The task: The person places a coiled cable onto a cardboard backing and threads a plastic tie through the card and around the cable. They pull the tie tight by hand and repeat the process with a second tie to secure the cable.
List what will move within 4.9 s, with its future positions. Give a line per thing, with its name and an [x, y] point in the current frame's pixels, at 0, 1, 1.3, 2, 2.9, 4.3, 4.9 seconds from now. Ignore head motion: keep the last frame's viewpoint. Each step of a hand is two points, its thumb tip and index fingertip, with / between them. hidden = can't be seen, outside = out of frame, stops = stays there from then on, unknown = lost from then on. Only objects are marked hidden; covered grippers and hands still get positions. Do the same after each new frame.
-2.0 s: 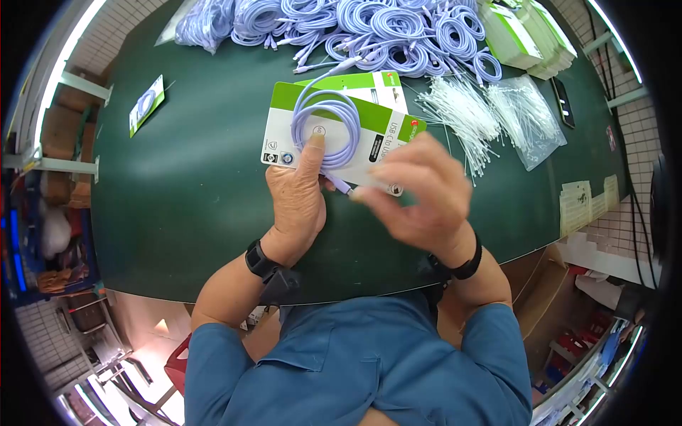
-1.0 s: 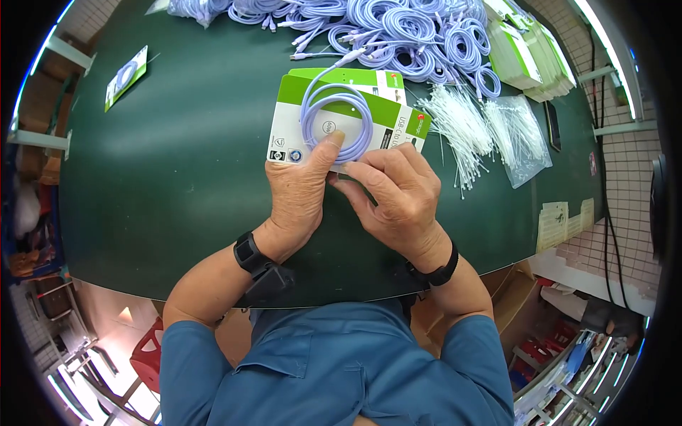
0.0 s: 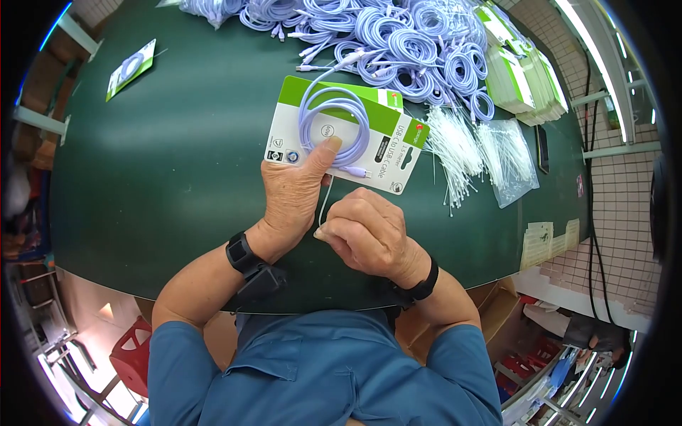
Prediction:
green and white cardboard backing card: [346, 133] [358, 144] [356, 135] [347, 110] [362, 125] stops
coiled lavender USB cable: [335, 128] [355, 144] [357, 134] [346, 111] [362, 123] [361, 126] [364, 129]
white plastic zip tie: [325, 202] [343, 203] [346, 194] [332, 208] [349, 163] [348, 181] [348, 183]
left hand: [336, 141]/[329, 131] [337, 151]/[332, 125] [334, 147]/[327, 117] [321, 118]/[318, 95] [339, 133]/[331, 114] [342, 135]/[340, 124] [347, 143]/[344, 133]
right hand: [321, 227]/[330, 225] [347, 184]/[350, 180] [344, 180]/[349, 176] [326, 192]/[336, 188] [349, 170]/[373, 169] [362, 186]/[359, 180] [364, 174]/[358, 171]

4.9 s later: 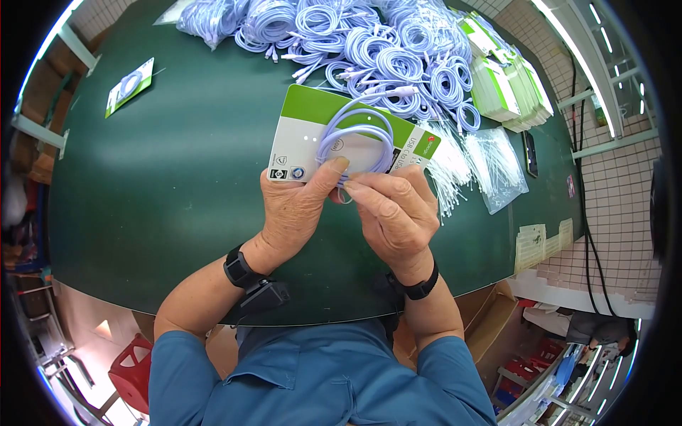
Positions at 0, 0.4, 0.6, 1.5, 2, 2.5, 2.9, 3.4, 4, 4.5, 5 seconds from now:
green and white cardboard backing card: [352, 143] [350, 141] [351, 141] [358, 153] [345, 143] [376, 181] [378, 175] [377, 171] [374, 175] [367, 171] [358, 199]
coiled lavender USB cable: [355, 147] [354, 145] [354, 145] [355, 151] [341, 143] [372, 184] [373, 179] [376, 180] [379, 182] [371, 178] [347, 199]
white plastic zip tie: [342, 197] [341, 199] [341, 199] [345, 194] [328, 178] [340, 212] [345, 210] [356, 210] [364, 211] [355, 201] [365, 179]
left hand: [339, 160]/[336, 151] [340, 156]/[335, 148] [339, 157]/[335, 148] [337, 163]/[337, 158] [323, 148]/[321, 132] [349, 191]/[345, 157] [354, 183]/[350, 157] [357, 182]/[355, 164] [361, 184]/[362, 170] [355, 185]/[354, 170] [348, 202]/[345, 177]
right hand: [357, 188]/[351, 185] [351, 193]/[350, 189] [352, 193]/[351, 189] [353, 188]/[352, 183] [451, 153]/[462, 145] [392, 191]/[368, 177] [400, 187]/[374, 173] [414, 157]/[353, 162] [418, 167]/[362, 158] [380, 185]/[364, 163] [368, 166]/[371, 169]

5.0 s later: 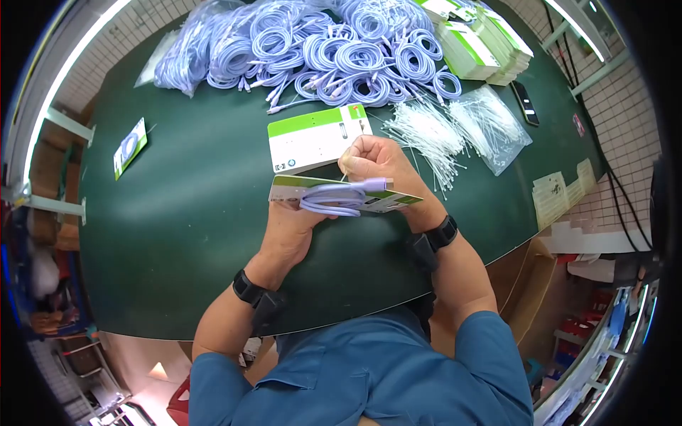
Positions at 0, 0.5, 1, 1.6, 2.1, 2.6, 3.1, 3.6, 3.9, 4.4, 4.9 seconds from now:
green and white cardboard backing card: [344, 196] [311, 189] [313, 198] [312, 199] [316, 190] [314, 188] [314, 181] [313, 183] [315, 182] [316, 183] [342, 200]
coiled lavender USB cable: [334, 199] [301, 192] [307, 200] [315, 202] [317, 192] [316, 190] [314, 187] [312, 189] [312, 191] [315, 191] [332, 207]
white plastic zip tie: [344, 176] hidden hidden [315, 177] [311, 175] [312, 174] [310, 169] [310, 169] [312, 169] [315, 168] [331, 180]
left hand: [334, 201]/[328, 178] [305, 202]/[300, 183] [281, 203]/[267, 176] [298, 196]/[304, 182] [303, 197]/[305, 188] [305, 201]/[301, 187] [302, 190]/[301, 181] [302, 190]/[296, 188] [300, 191]/[297, 187] [302, 187]/[300, 185] [315, 205]/[313, 204]
right hand: [344, 163]/[348, 165] [342, 178]/[332, 165] [338, 188]/[332, 173] [336, 198]/[332, 180] [328, 188]/[333, 177] [331, 185]/[337, 175] [328, 183]/[332, 173] [326, 184]/[329, 176] [326, 183]/[331, 176] [333, 177]/[338, 171] [406, 150]/[408, 143]

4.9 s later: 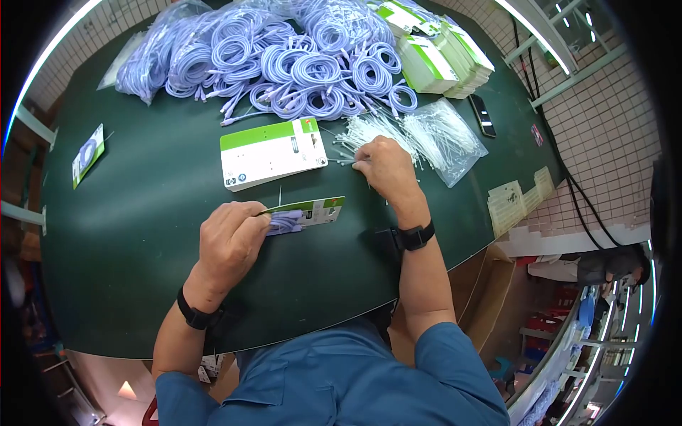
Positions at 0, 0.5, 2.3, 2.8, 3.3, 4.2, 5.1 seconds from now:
green and white cardboard backing card: [292, 216] [300, 217] [318, 237] [317, 237] [318, 236] [292, 237] [288, 246]
coiled lavender USB cable: [281, 223] [291, 224] [309, 240] [309, 240] [310, 240] [283, 243] [283, 246]
white plastic zip tie: [280, 196] [292, 196] [310, 218] [309, 219] hidden hidden hidden
white plastic zip tie: hidden [364, 174] [305, 202] [303, 203] [303, 234] [279, 212] [282, 219]
left hand: [265, 221]/[262, 220] [274, 222]/[273, 220] [293, 240]/[290, 239] [292, 240]/[291, 238] [291, 240]/[291, 237] [276, 232]/[270, 225] [273, 233]/[273, 223]
right hand: [358, 163]/[360, 157] [362, 158]/[365, 157] [304, 185]/[304, 189] [300, 191]/[301, 193] [303, 204]/[301, 207] [318, 189]/[313, 174] [290, 229]/[282, 218]

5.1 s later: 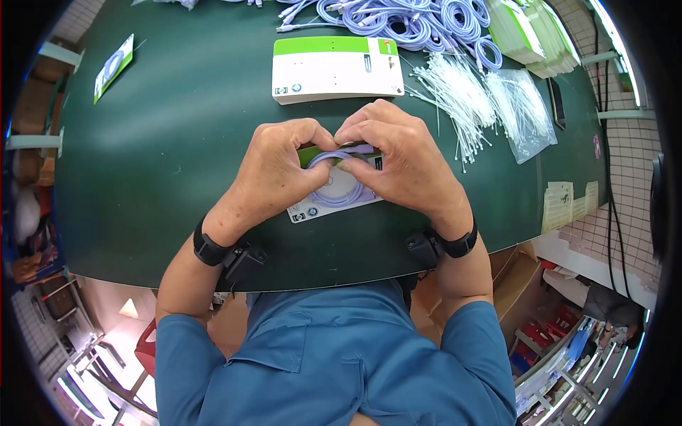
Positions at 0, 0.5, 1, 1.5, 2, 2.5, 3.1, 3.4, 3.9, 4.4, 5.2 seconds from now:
green and white cardboard backing card: [343, 180] [342, 181] [344, 186] [344, 187] [346, 186] [339, 183] [337, 177] [331, 174] [325, 172] stops
coiled lavender USB cable: [336, 179] [336, 181] [341, 185] [341, 187] [340, 187] [332, 185] [325, 180] [319, 178] [312, 176] stops
white plastic zip tie: [342, 146] [336, 145] [341, 139] [342, 134] [342, 140] [331, 160] [341, 189] [329, 167] [320, 160] [323, 152] [324, 148]
left hand: [327, 160]/[329, 148] [324, 162]/[328, 151] [331, 168]/[332, 159] [331, 170]/[332, 161] [330, 170]/[331, 160] [325, 164]/[328, 156] [313, 162]/[325, 149] [307, 160]/[318, 148] [299, 159]/[310, 146] stops
right hand: [350, 160]/[343, 144] [344, 140]/[349, 138] [340, 124]/[347, 123] [339, 114]/[346, 114] [337, 121]/[348, 115] [341, 167]/[326, 153] [346, 186]/[331, 175] [344, 171]/[330, 164] [331, 167]/[342, 171] [330, 164]/[341, 170] [330, 160]/[338, 168]

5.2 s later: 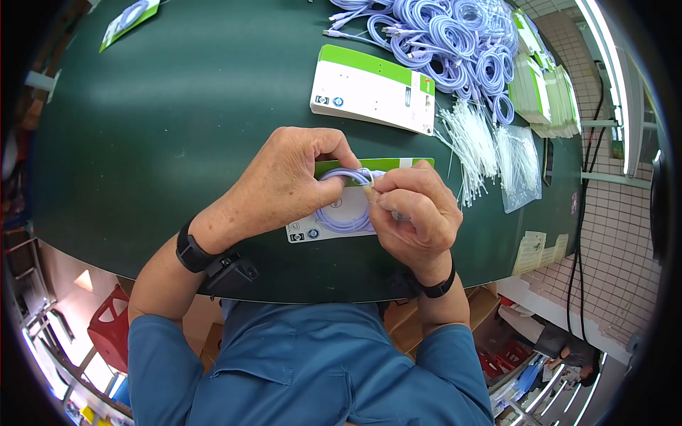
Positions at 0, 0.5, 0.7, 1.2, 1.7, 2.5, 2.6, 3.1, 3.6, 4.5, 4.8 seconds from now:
green and white cardboard backing card: [358, 198] [355, 198] [353, 197] [358, 195] [377, 204] [374, 225] [375, 224] [377, 224] [395, 134] [418, 127] [413, 124]
coiled lavender USB cable: [344, 200] [341, 199] [339, 198] [343, 197] [353, 206] [350, 225] [351, 222] [369, 226] [374, 163] [405, 145] [401, 144]
white plastic zip tie: [370, 178] [361, 179] [359, 176] [353, 173] [349, 180] [369, 190] [375, 172] [372, 182] hidden hidden hidden
left hand: [336, 178]/[348, 168] [333, 177]/[346, 167] [333, 176]/[344, 168] [335, 176]/[345, 167] [339, 184]/[352, 172] [338, 211]/[369, 192] [332, 212]/[371, 194] [356, 231]/[377, 214] [368, 148]/[372, 111] [390, 101]/[401, 105] [390, 106]/[395, 99]
right hand: [368, 189]/[385, 202] [363, 193]/[372, 208] [361, 192]/[366, 203] [380, 182]/[388, 187] [379, 191]/[351, 174] [376, 175]/[383, 172] [383, 168]/[386, 168] [394, 169]/[395, 171] [448, 130]/[439, 115] [421, 154]/[412, 127] [424, 145]/[414, 121]

